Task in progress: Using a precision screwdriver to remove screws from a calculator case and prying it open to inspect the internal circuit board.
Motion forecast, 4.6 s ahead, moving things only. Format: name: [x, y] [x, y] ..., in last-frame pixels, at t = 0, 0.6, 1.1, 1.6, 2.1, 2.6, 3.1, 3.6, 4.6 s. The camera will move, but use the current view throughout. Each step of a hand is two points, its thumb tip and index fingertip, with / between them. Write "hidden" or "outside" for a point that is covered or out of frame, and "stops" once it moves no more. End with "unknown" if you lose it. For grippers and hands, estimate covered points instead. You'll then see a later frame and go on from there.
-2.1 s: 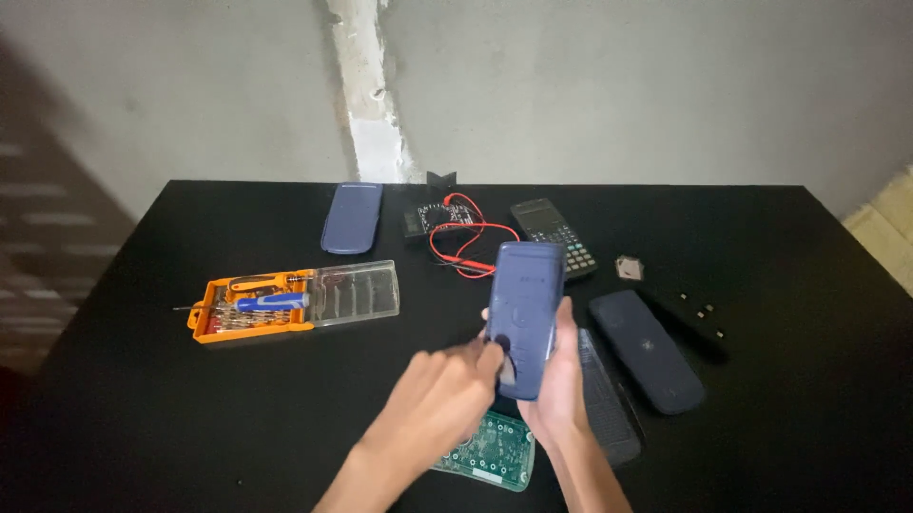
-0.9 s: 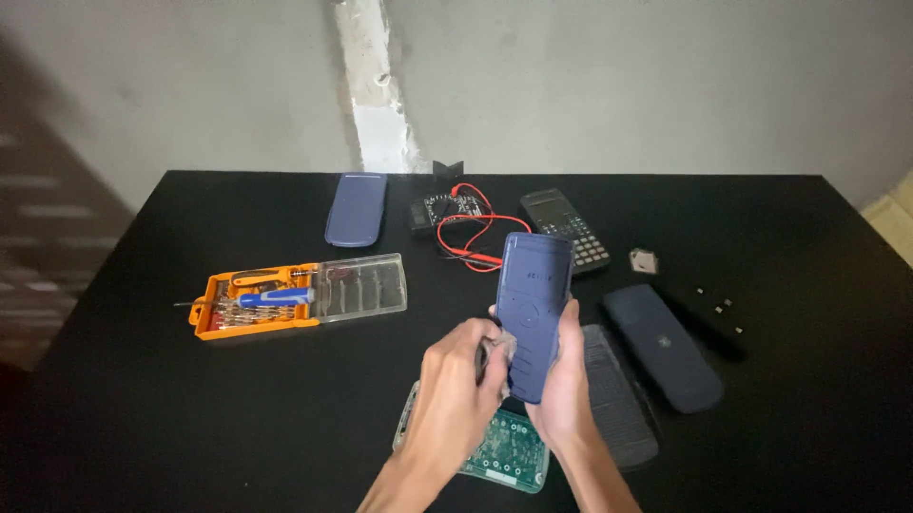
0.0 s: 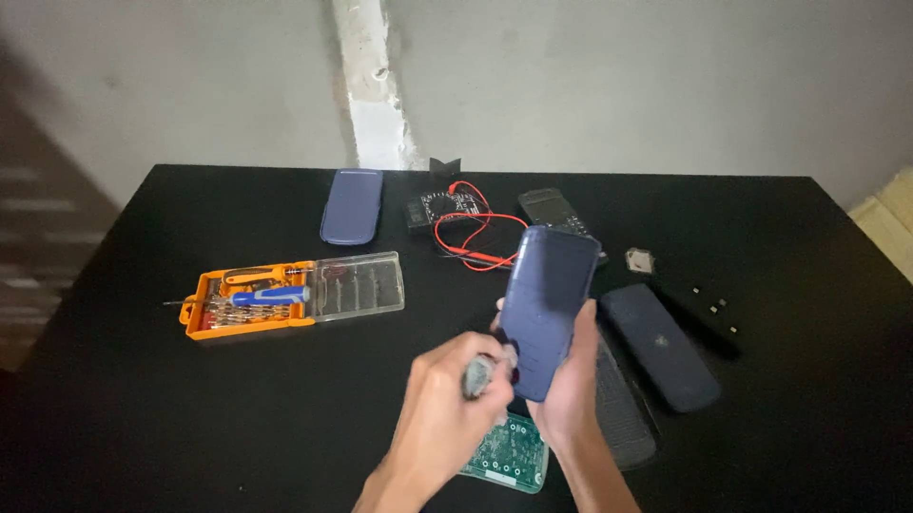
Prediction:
blue calculator back casing: [544, 312] [543, 310] [543, 311] [539, 312] [538, 314] [532, 317] [526, 317] [494, 340] [499, 335]
small grey cleaning cloth: [485, 372] [491, 380] [484, 368] [491, 383] [494, 386] [482, 373] [507, 382] [524, 282] [516, 259]
left hand: [501, 375]/[507, 369] [502, 385]/[509, 383] [480, 374]/[479, 375] [512, 386]/[514, 385] [512, 388]/[520, 388] [501, 376]/[510, 374] [521, 386]/[524, 383] [519, 285]/[513, 285] [504, 265]/[495, 269]
right hand: [590, 304]/[506, 301] [593, 304]/[510, 303] [590, 304]/[509, 304] [600, 307]/[497, 302] [594, 309]/[499, 305] [582, 315]/[496, 304] [576, 307]/[488, 312] [533, 322]/[478, 305] [540, 311]/[468, 333]

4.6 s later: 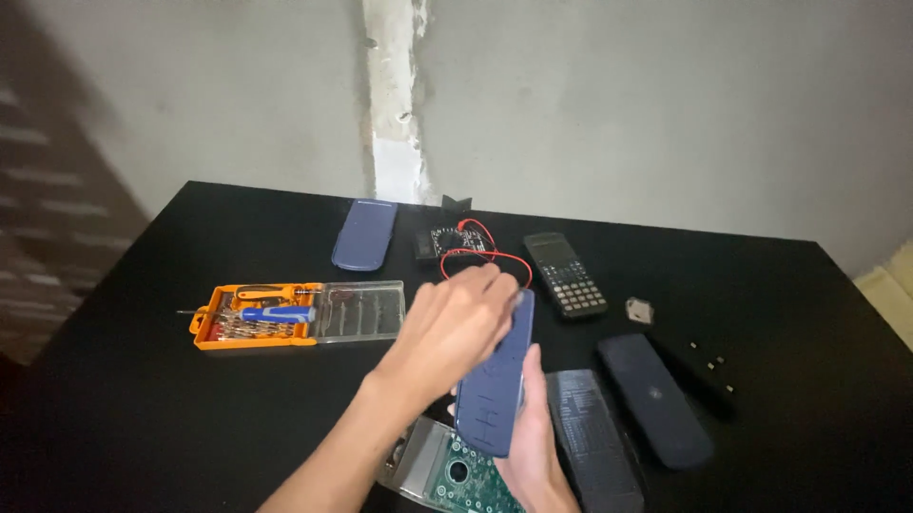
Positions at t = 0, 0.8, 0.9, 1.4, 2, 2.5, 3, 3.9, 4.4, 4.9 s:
blue calculator back casing: [494, 370] [503, 364] [508, 363] [513, 360] [554, 353] [536, 358] [537, 353] [535, 357] [552, 352] [555, 352]
small grey cleaning cloth: [515, 298] [490, 294] [496, 295] [494, 347] [514, 400] hidden hidden [505, 383] [509, 380] [526, 406]
left hand: [504, 303]/[494, 306] [481, 298]/[476, 295] [490, 300]/[482, 306] [485, 349]/[475, 359] [504, 410]/[497, 414] [478, 381]/[495, 381] [537, 440]/[523, 453] [500, 398]/[495, 398] [505, 391]/[502, 398] [518, 419]/[509, 424]
right hand: [535, 350]/[465, 366] [546, 343]/[475, 352] [551, 343]/[501, 343] [558, 344]/[513, 329] [601, 343]/[524, 330] [581, 342]/[521, 333] [589, 346]/[504, 338] [585, 352]/[498, 341] [600, 350]/[515, 335] [607, 350]/[516, 335]

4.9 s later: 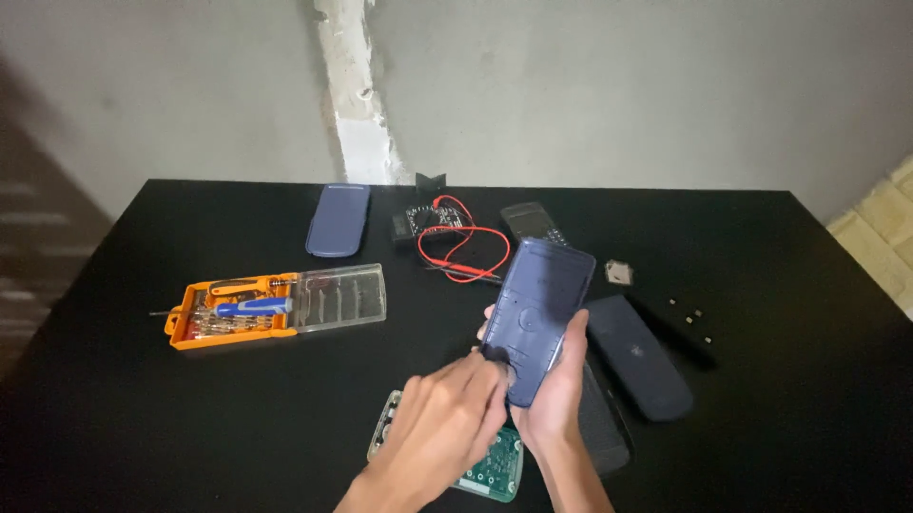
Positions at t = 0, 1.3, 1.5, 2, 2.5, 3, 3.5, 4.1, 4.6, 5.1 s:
blue calculator back casing: [535, 321] [520, 324] [520, 324] [522, 325] [524, 328] [513, 324] [508, 331] [533, 322] [539, 327] [539, 329]
small grey cleaning cloth: [508, 376] [496, 358] [499, 364] [509, 305] [534, 319] [496, 312] [500, 340] [442, 343] [385, 334] [372, 332]
left hand: [500, 390]/[492, 396] [494, 367]/[500, 371] [502, 367]/[513, 369] [498, 306]/[497, 318] [520, 335]/[526, 340] [438, 335]/[492, 313] [496, 325]/[490, 341] [451, 307]/[459, 302] [393, 296]/[400, 296] [381, 294]/[384, 292]
right hand: [585, 314]/[496, 308] [564, 324]/[486, 315] [564, 322]/[486, 311] [564, 319]/[508, 295] [564, 317]/[512, 308] [560, 310]/[500, 295] [546, 316]/[495, 299] [580, 308]/[512, 292] [583, 306]/[501, 292] [585, 309]/[500, 290]

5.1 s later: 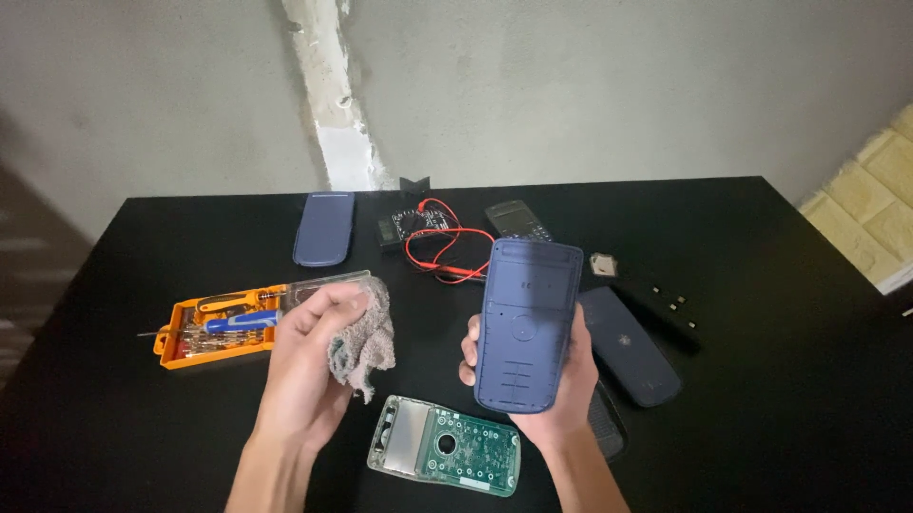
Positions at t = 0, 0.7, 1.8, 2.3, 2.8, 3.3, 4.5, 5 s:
blue calculator back casing: [528, 325] [486, 333] [522, 318] [469, 346] [482, 337] [470, 343] [500, 325] [495, 325]
small grey cleaning cloth: [364, 339] [487, 326] [537, 374] [499, 270] [519, 293] [484, 270] [473, 373] [477, 305]
left hand: [371, 301]/[373, 298] [475, 347]/[487, 330] [524, 390]/[518, 401] [494, 269]/[490, 277] [509, 306]/[501, 317] [480, 277]/[470, 288] [465, 391]/[460, 399] [463, 312]/[459, 318]
right hand: [570, 302]/[488, 289] [528, 315]/[483, 307] [568, 304]/[494, 302] [505, 321]/[456, 314] [525, 315]/[478, 304] [505, 323]/[459, 316] [543, 307]/[470, 314] [536, 306]/[481, 301]

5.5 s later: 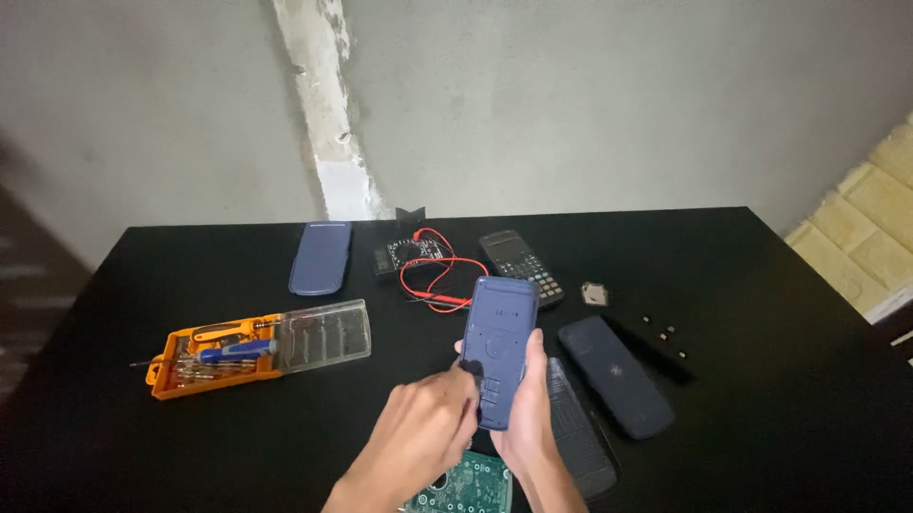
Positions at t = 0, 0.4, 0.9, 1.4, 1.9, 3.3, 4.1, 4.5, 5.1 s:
blue calculator back casing: [496, 352] [476, 360] [492, 355] [484, 358] [474, 359] [467, 370] [481, 363] [484, 361] [511, 349]
small grey cleaning cloth: [472, 380] [485, 365] [501, 334] [494, 332] [487, 331] [497, 314] [469, 292] [469, 293] [486, 360]
left hand: [469, 403]/[465, 407] [475, 366]/[466, 382] [488, 338]/[490, 347] [507, 418]/[496, 416] [476, 328]/[474, 338] [488, 316]/[480, 327] [465, 288]/[454, 286] [465, 292]/[454, 293] [474, 380]/[473, 373]
right hand: [540, 333]/[472, 331] [519, 344]/[467, 332] [530, 336]/[484, 323] [525, 335]/[451, 349] [511, 337]/[466, 329] [500, 344]/[446, 346] [519, 333]/[449, 350] [523, 333]/[453, 348] [550, 337]/[500, 331]

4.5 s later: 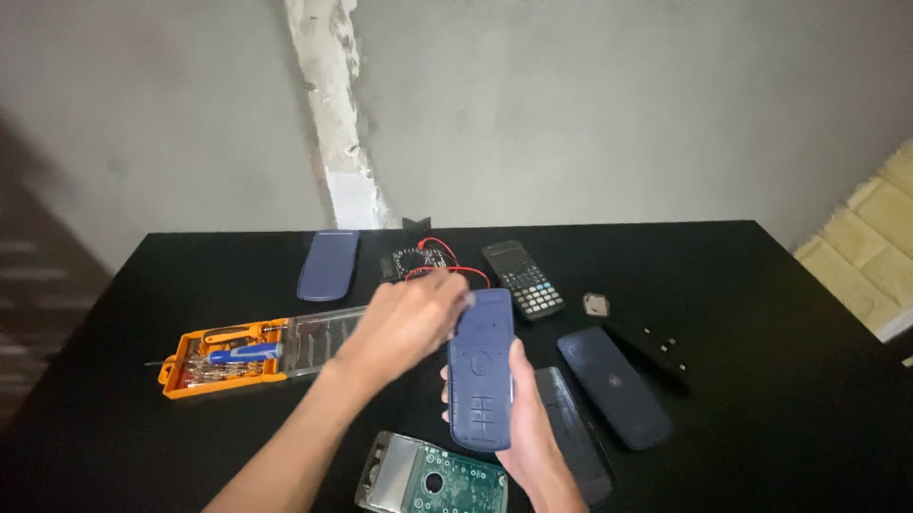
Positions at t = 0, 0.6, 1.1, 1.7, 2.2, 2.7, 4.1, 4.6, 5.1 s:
blue calculator back casing: [481, 368] [508, 358] [484, 370] [444, 390] [484, 370] [459, 380] [445, 384] [476, 371] [495, 359]
small grey cleaning cloth: [466, 301] [483, 367] [485, 432] [454, 328] [493, 434] [448, 362] [460, 374] [482, 440] [332, 375]
left hand: [463, 300]/[452, 301] [470, 387]/[470, 380] [475, 447]/[472, 450] [456, 308]/[457, 319] [489, 443]/[473, 458] [443, 368]/[432, 375] [446, 380]/[450, 379] [464, 462]/[479, 442] [340, 378]/[345, 365]
right hand: [518, 342]/[451, 355] [547, 346]/[497, 339] [526, 348]/[454, 357] [477, 362]/[427, 363] [527, 351]/[455, 363] [497, 362]/[447, 350] [484, 361]/[433, 356] [520, 350]/[450, 347] [536, 338]/[465, 336]

